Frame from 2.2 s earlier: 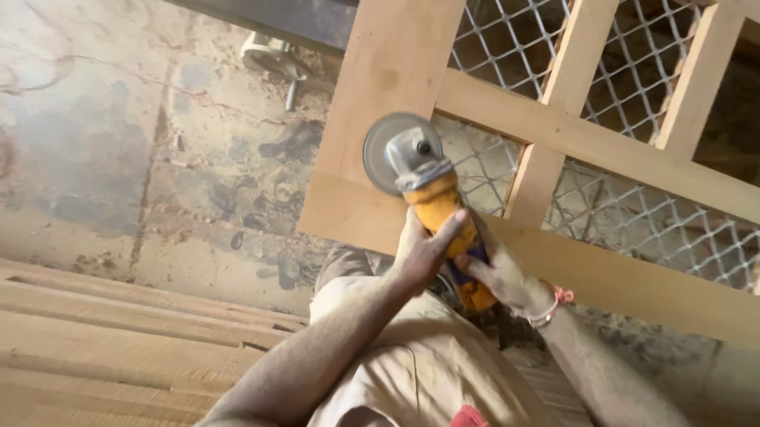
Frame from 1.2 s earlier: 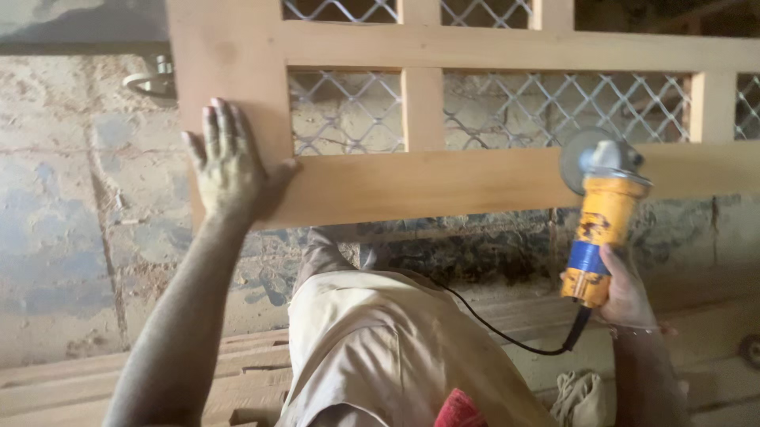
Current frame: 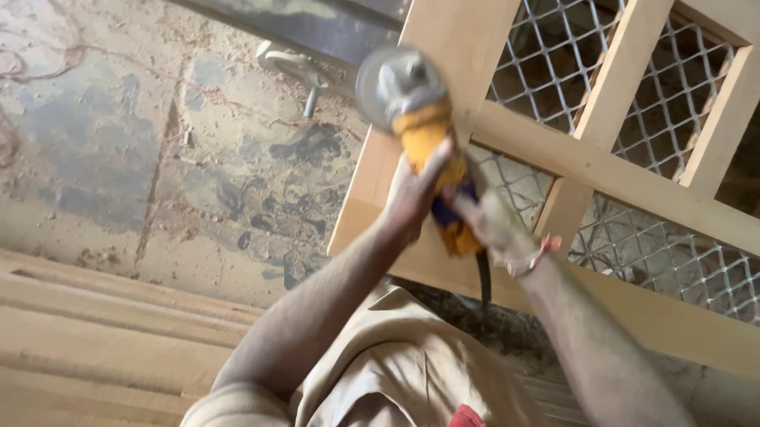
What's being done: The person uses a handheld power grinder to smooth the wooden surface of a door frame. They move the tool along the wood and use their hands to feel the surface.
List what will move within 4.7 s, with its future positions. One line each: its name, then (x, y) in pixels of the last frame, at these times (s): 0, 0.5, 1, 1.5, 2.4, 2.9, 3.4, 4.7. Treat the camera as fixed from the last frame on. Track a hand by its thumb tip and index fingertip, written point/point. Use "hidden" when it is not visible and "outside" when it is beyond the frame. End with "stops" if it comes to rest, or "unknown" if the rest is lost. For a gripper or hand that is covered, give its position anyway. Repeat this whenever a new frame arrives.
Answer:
yellow and blue angle grinder: (427, 145) (462, 131) (577, 204) (685, 254) (630, 226) (582, 305) (597, 276) (689, 382)
left hand: (444, 150)/(448, 146) (489, 143)/(485, 143) (605, 219)/(579, 207) (683, 285)/(631, 271) (626, 301)/(574, 263) (616, 333)/(585, 313) (627, 299)/(607, 285) (575, 291)/(587, 208)
right hand: (442, 192)/(450, 148) (480, 186)/(490, 143) (588, 250)/(587, 216) (688, 296)/(669, 269) (639, 273)/(635, 236) (599, 354)/(596, 311) (613, 321)/(607, 283) (687, 415)/(670, 395)

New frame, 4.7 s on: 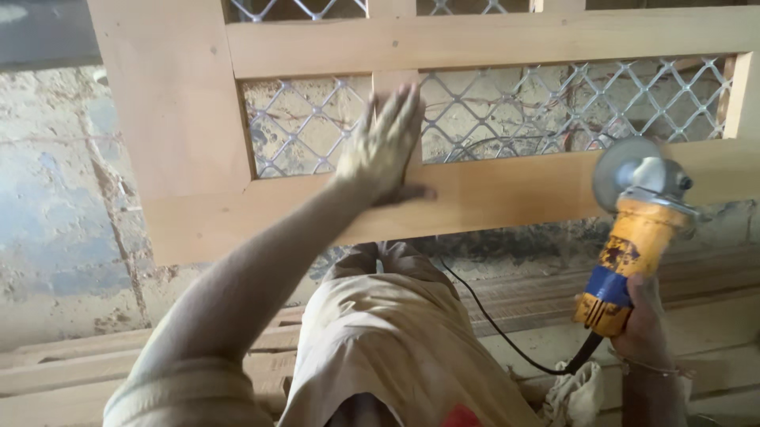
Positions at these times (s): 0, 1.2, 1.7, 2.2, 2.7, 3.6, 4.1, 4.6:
yellow and blue angle grinder: (635, 237) outside outside outside (447, 161) (627, 230) (596, 224) (321, 245)
left hand: (439, 195)/(416, 96) outside outside outside (473, 164)/(459, 154) (452, 198)/(393, 130) (519, 300)/(488, 250) (336, 252)/(347, 231)
right hand: (635, 274)/(622, 257) outside outside (465, 42)/(463, 9) (468, 207)/(469, 163) (638, 272)/(630, 246) (613, 267)/(607, 237) (370, 263)/(350, 211)

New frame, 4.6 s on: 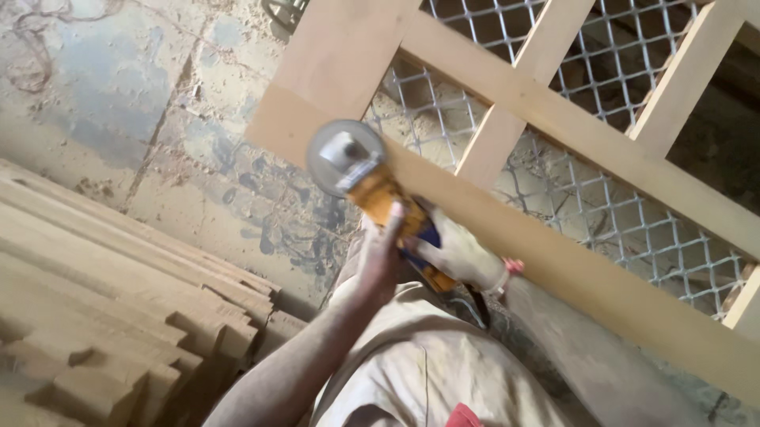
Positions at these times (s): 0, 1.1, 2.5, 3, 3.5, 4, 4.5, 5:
yellow and blue angle grinder: (380, 202) (644, 230) (412, 46) outside outside outside (748, 11) outside
left hand: (396, 210)/(405, 205) (683, 242)/(648, 230) (426, 48)/(435, 53) outside outside outside outside/(755, 14) outside
right hand: (408, 242)/(418, 191) (651, 274)/(652, 247) (427, 97)/(442, 68) outside outside outside outside/(745, 38) outside

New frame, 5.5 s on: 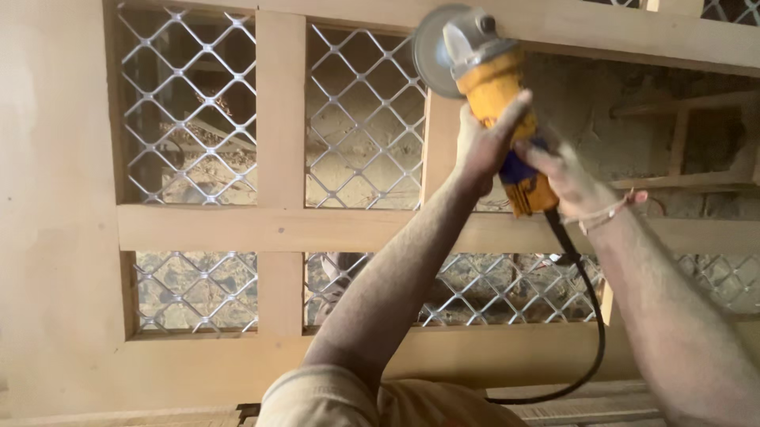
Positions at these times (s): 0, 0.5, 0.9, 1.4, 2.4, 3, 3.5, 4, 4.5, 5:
yellow and blue angle grinder: (495, 101) (484, 243) (501, 290) (651, 299) (402, 286) (504, 298) (677, 304) outside outside (652, 302)
left hand: (526, 96)/(516, 94) (515, 261)/(494, 235) (530, 311)/(512, 282) (561, 307)/(560, 268) (424, 307)/(415, 284) (534, 327)/(513, 291) (724, 329)/(678, 297) outside/(750, 304) (659, 304)/(647, 232) (683, 345)/(633, 315)
right hand: (517, 147)/(508, 122) (509, 292)/(501, 257) (520, 342)/(522, 296) (658, 341)/(648, 315) (423, 341)/(435, 291) (521, 351)/(525, 306) (686, 353)/(682, 323) outside outside (665, 348)/(658, 315)

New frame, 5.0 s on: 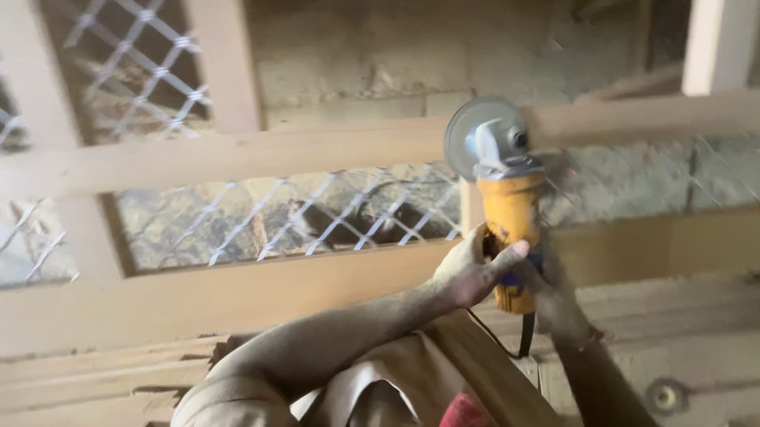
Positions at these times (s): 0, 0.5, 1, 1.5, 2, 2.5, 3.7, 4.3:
yellow and blue angle grinder: (508, 206) (297, 185) outside outside outside outside outside outside
left hand: (521, 248)/(497, 225) (309, 197)/(312, 183) outside outside outside outside outside outside
right hand: (518, 256)/(524, 222) (315, 234)/(326, 188) outside outside outside outside outside outside

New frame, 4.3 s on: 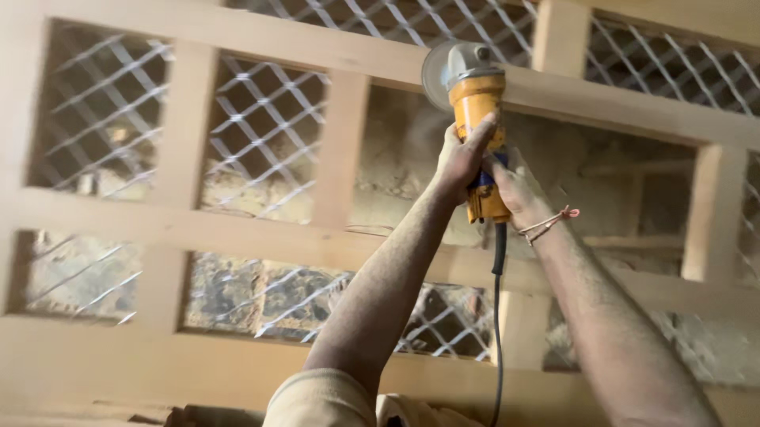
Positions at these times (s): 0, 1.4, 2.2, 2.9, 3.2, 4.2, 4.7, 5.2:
yellow and blue angle grinder: (477, 121) (532, 332) (752, 362) (556, 341) (531, 360) outside outside outside
left hand: (491, 116)/(490, 118) (558, 356)/(542, 327) outside/(722, 359) (577, 359)/(553, 334) (556, 380)/(533, 350) outside outside outside
right hand: (485, 154)/(485, 143) (548, 382)/(551, 341) (755, 403)/(740, 375) (566, 395)/(568, 361) (541, 414)/(541, 380) outside outside outside

